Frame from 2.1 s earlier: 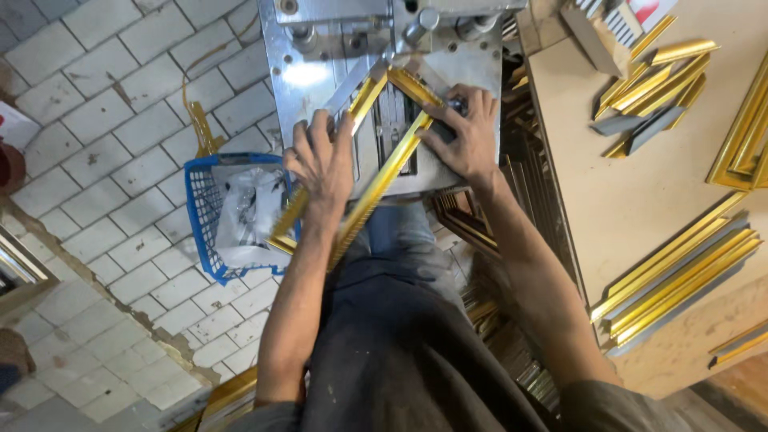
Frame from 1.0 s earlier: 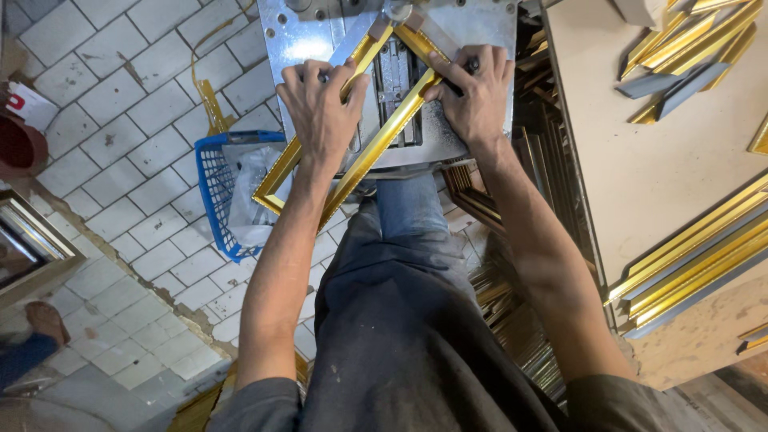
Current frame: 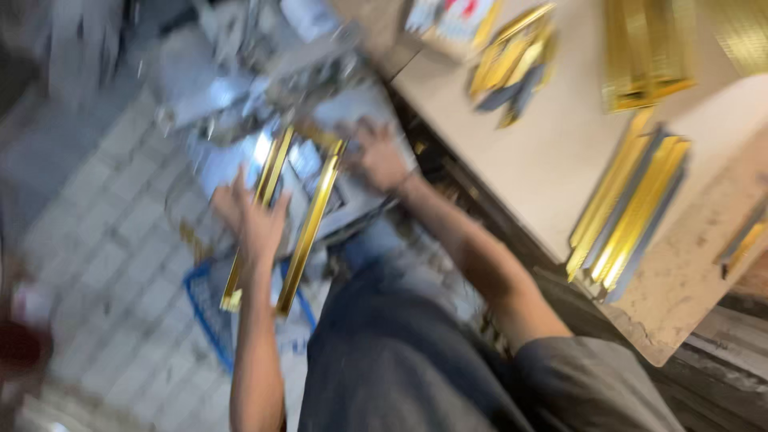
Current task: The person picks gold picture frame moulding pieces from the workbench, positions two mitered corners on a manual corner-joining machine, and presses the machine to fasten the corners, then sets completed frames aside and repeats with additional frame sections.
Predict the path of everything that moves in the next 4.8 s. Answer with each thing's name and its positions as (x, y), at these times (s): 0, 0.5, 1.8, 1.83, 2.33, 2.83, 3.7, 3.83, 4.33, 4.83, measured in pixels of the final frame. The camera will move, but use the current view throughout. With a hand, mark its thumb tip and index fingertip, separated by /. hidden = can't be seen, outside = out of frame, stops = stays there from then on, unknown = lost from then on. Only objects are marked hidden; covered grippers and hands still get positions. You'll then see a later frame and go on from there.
rectangular gold picture frame: (286, 220) (414, 145) (607, 42) stops
short gold moulding piece: hidden hidden hidden hidden (368, 149) (319, 201) (293, 179) (281, 161) (291, 157) (291, 163)
long gold moulding strip: (606, 192) (606, 192) (606, 192) (606, 192) (606, 192) (606, 192) (399, 176) (389, 184) (376, 156) (378, 159)
short gold moulding piece: hidden hidden (492, 136) (493, 141) (467, 146) (534, 95) stops
left hand: (287, 197)/(238, 168) (258, 235)/(218, 230) (425, 134)/(440, 138) (424, 135)/(437, 142) (402, 151)/(403, 156) (329, 219)/(318, 204) (296, 205)/(285, 193) (281, 186)/(277, 168) (289, 171)/(273, 163) (288, 172)/(272, 166)
right hand: (340, 169)/(326, 151) (448, 188)/(435, 170) (451, 174)/(464, 159) (468, 173)/(484, 159) (467, 161)/(479, 139) (578, 148)/(615, 148) (427, 195)/(432, 183) (391, 198)/(378, 177) (343, 153)/(341, 140) (348, 153)/(342, 142)

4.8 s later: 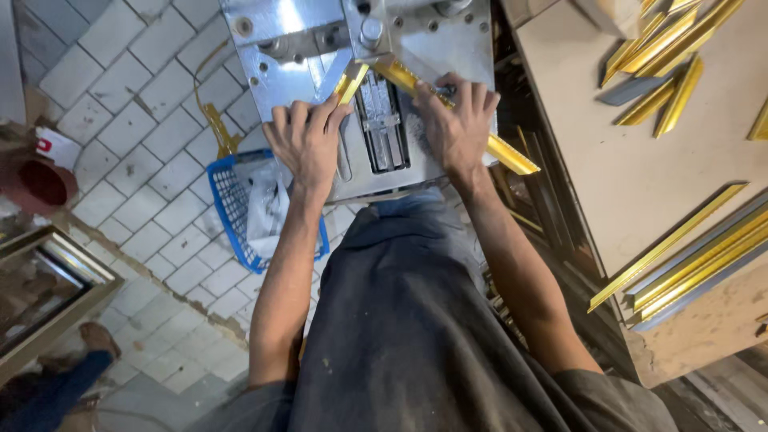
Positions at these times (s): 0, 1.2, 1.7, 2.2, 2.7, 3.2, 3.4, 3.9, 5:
short gold moulding piece: (348, 86) hidden hidden hidden outside outside outside outside (660, 35)
long gold moulding strip: (456, 118) hidden hidden hidden (753, 75) (753, 75) (753, 75) (753, 75) (529, 136)
short gold moulding piece: (679, 96) hidden hidden hidden (357, 71) (362, 72) (361, 67) (371, 110) (308, 199)
long gold moulding strip: (667, 246) hidden hidden hidden (478, 107) (466, 108) (468, 106) (467, 104) (429, 176)
left hand: (349, 107)/(334, 96) (404, 138)/(380, 95) (406, 112)/(392, 94) (362, 154)/(366, 129) (364, 87)/(347, 78) (365, 95)/(349, 90) (363, 91)/(349, 87) (370, 121)/(358, 110) (415, 165)/(414, 160)

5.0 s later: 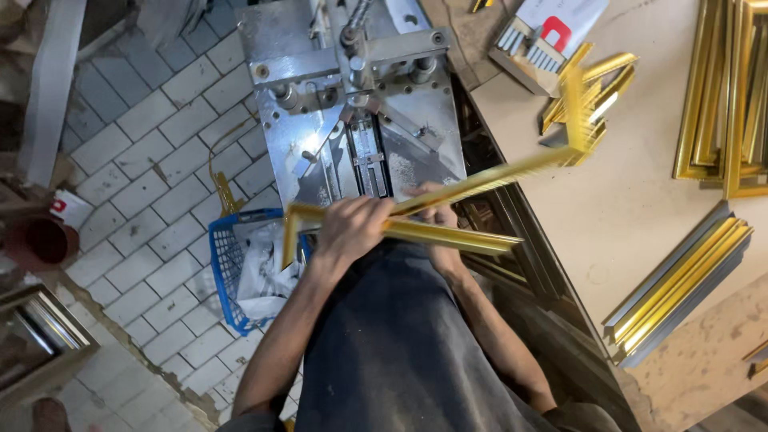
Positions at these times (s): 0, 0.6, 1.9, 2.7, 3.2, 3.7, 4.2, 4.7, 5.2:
short gold moulding piece: (575, 108) (397, 138) (390, 124) (331, 228) (293, 294) (281, 274) (283, 266) (294, 265) hidden
long gold moulding strip: (482, 182) (370, 232) (357, 208) (230, 304) (322, 201) (313, 187) (308, 187) (371, 212) (698, 119)
short gold moulding piece: (290, 235) (267, 287) (281, 265) (350, 193) (393, 149) (388, 130) (386, 129) (454, 201) (736, 195)
long gold moulding strip: (406, 228) (309, 205) (314, 179) (345, 212) (364, 232) (358, 213) (356, 205) (367, 260) outside
left hand: (388, 210)/(387, 205) (323, 209)/(318, 183) (332, 180)/(310, 159) (164, 219)/(177, 209) (348, 180)/(340, 159) (346, 157)/(337, 145) (342, 153)/(335, 146) (323, 231)/(297, 211) (329, 192)/(312, 172)
right hand: (435, 200)/(424, 190) (399, 200)/(407, 160) (388, 166)/(402, 144) (400, 166)/(405, 133) (392, 169)/(401, 142) (390, 169)/(402, 139) (390, 164)/(397, 130) (405, 243)/(400, 223) (730, 117)/(751, 113)

